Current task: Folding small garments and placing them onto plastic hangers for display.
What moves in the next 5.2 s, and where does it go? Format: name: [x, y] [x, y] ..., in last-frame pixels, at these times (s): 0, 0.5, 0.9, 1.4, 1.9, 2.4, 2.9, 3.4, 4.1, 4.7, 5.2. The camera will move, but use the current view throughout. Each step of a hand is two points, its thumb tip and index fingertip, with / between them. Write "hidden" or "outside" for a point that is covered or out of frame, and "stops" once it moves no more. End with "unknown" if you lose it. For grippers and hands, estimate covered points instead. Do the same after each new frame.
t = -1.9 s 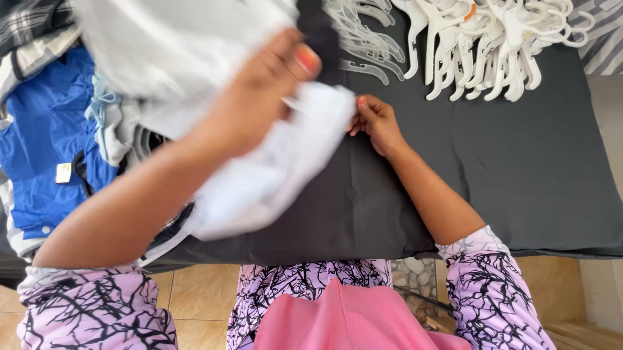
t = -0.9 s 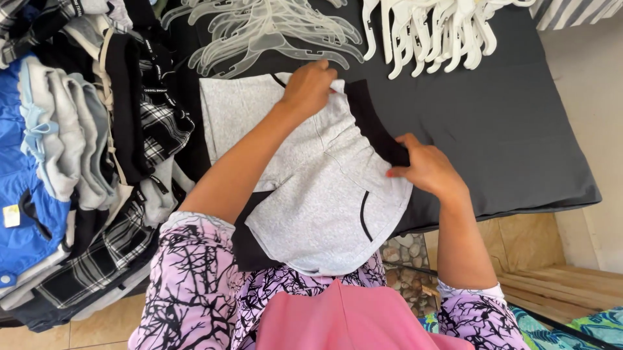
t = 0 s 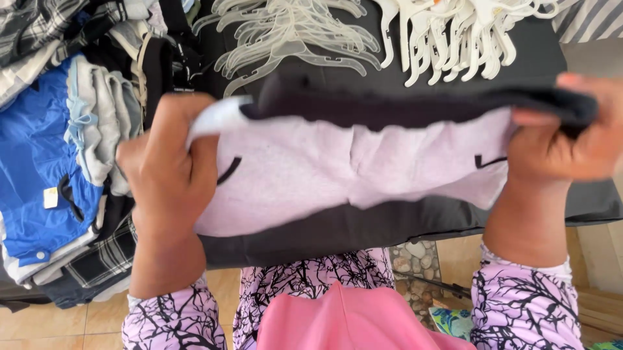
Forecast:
light grey shorts with black waistband: [355, 156] [340, 147] stops
left hand: [201, 132]/[207, 108] [317, 119]/[305, 73] [334, 139]/[336, 109] [301, 130]/[296, 106] [327, 191]/[337, 160] [318, 181]/[314, 147] [292, 189]/[296, 161] [344, 160]/[334, 119] [289, 140]/[271, 110] [321, 116]/[313, 89] [350, 189]/[349, 154]
right hand: [547, 86]/[561, 89] [375, 95]/[389, 60] [352, 135]/[352, 102] [402, 132]/[416, 108] [376, 172]/[376, 141] [387, 165]/[406, 131] [409, 174]/[417, 145] [362, 145]/[374, 109] [421, 120]/[435, 101] [368, 109]/[376, 81] [347, 173]/[352, 139]

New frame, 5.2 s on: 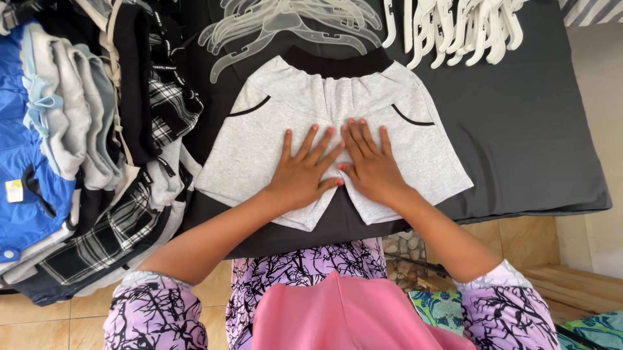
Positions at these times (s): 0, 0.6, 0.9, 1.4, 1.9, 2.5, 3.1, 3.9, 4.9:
light grey shorts with black waistband: [334, 134] [328, 136] [342, 131] [311, 137] [306, 148] [316, 134] stops
left hand: [341, 181]/[340, 143] [321, 187]/[321, 150] [338, 185]/[335, 146] [227, 102]/[269, 117] [266, 149]/[256, 122] [314, 119]/[307, 86] [305, 173]/[301, 131] [293, 189]/[292, 152] [324, 135]/[314, 92]
right hand: [339, 164]/[345, 128] [431, 159]/[448, 155] [484, 102]/[494, 89] [291, 154]/[272, 121] [315, 136]/[325, 102] [323, 120]/[325, 87] [335, 160]/[344, 126] [353, 188]/[361, 152] [325, 124]/[343, 86]

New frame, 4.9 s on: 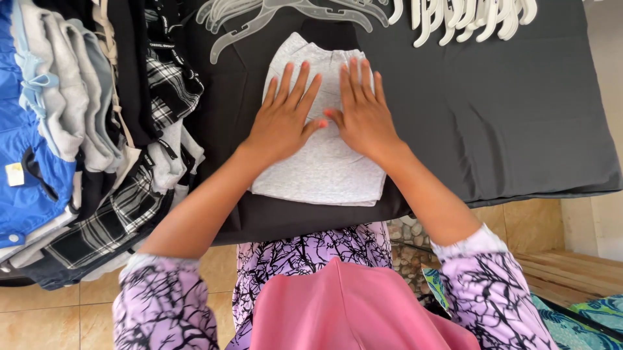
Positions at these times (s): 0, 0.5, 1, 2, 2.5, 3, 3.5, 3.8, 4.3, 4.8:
light grey shorts with black waistband: [321, 117] [321, 117] [321, 117] [321, 125] [379, 77] [351, 113] stops
left hand: [326, 121]/[316, 76] [308, 105]/[296, 70] [313, 163]/[310, 124] [391, 55]/[357, 66] [351, 14]/outside [340, 103]/[332, 54] [337, 113]/[325, 69] [345, 139]/[340, 102] [336, 163]/[326, 121] [336, 180]/[329, 136]
right hand: [327, 110]/[346, 69] [336, 110]/[353, 77] [328, 171]/[334, 133] [362, 182]/[374, 167] [353, 194]/[355, 158] [349, 90]/[357, 56] [357, 93]/[368, 62] [347, 132]/[357, 96] [372, 138]/[394, 105] [351, 160]/[357, 123]

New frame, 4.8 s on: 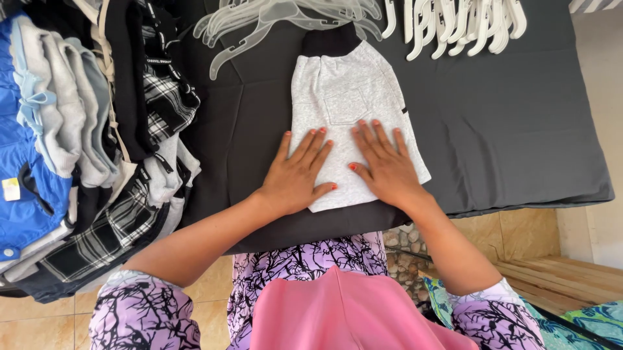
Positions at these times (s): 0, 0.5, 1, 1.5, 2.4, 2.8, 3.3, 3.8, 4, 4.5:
light grey shorts with black waistband: [350, 117] [350, 117] [350, 117] [350, 117] [350, 117] [349, 117] [341, 117] [328, 129] [325, 130] [328, 125]
left hand: [336, 186]/[329, 143] [350, 132]/[337, 73] [340, 127]/[329, 88] [329, 178]/[332, 136] [333, 195]/[333, 158] [337, 165]/[331, 175] [312, 131]/[291, 104] [224, 146]/[216, 112] [232, 146]/[218, 110] [323, 126]/[317, 81]
right hand: [351, 166]/[356, 130] [343, 100]/[348, 64] [348, 105]/[361, 76] [355, 158]/[361, 124] [369, 155]/[390, 124] [398, 141]/[415, 141] [358, 126]/[351, 108] [393, 140]/[396, 110] [398, 134]/[401, 106] [330, 116]/[329, 81]

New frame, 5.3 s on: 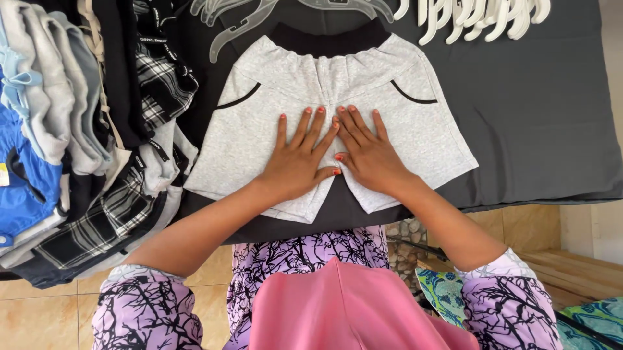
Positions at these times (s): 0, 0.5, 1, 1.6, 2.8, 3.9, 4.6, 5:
clear plastic hanger: [274, 2] [274, 2] [274, 2] [274, 2] [274, 2] [274, 2] [274, 2] outside
left hand: [338, 169]/[336, 125] [283, 142]/[275, 109] [315, 186]/[321, 152] [300, 154]/[290, 113] [330, 75]/[327, 44] [290, 64]/[273, 49] [306, 57]/[304, 46] [309, 60]/[305, 53]
right hand: [335, 156]/[335, 120] [398, 130]/[411, 98] [363, 169]/[360, 136] [391, 134]/[412, 99] [339, 69]/[340, 38] [434, 127]/[437, 102] [318, 26]/outside [316, 24]/outside

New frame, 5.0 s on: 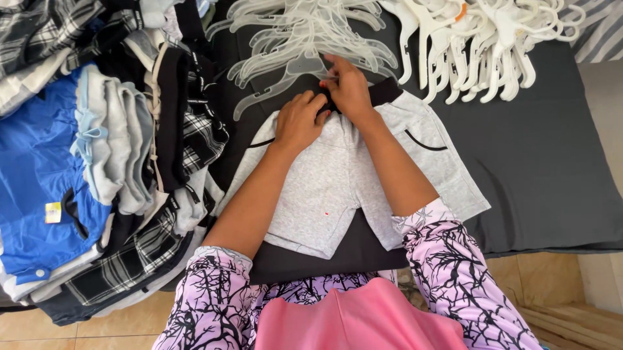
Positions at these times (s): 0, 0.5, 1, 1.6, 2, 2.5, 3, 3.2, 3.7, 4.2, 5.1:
light grey shorts with black waistband: [346, 165] [349, 165] [351, 161] [353, 161] [356, 161] [351, 160] [350, 150] [352, 148] [352, 153] stops
clear plastic hanger: [307, 66] [396, 6] [441, 7] [414, 21] [434, 21] [421, 39] [426, 31] [432, 34] [424, 47] [411, 48] [416, 30]
left hand: [323, 113]/[319, 108] [326, 112]/[322, 105] [320, 132]/[325, 126] [319, 105]/[315, 98] [325, 94]/[321, 91] [313, 83]/[307, 76] [294, 72]/[285, 68] [285, 70]/[279, 70] [292, 70]/[282, 71] [304, 83]/[299, 80] [318, 114]/[313, 48]
right hand: [329, 84]/[326, 56] [355, 32]/[363, 16] [439, 11]/[440, 4] [394, 56]/[399, 45] [418, 48]/[423, 36] [404, 67]/[401, 57] [420, 59]/[425, 48] [430, 58]/[438, 47] [429, 67]/[428, 59] [395, 71]/[411, 67] [377, 70]/[386, 60]

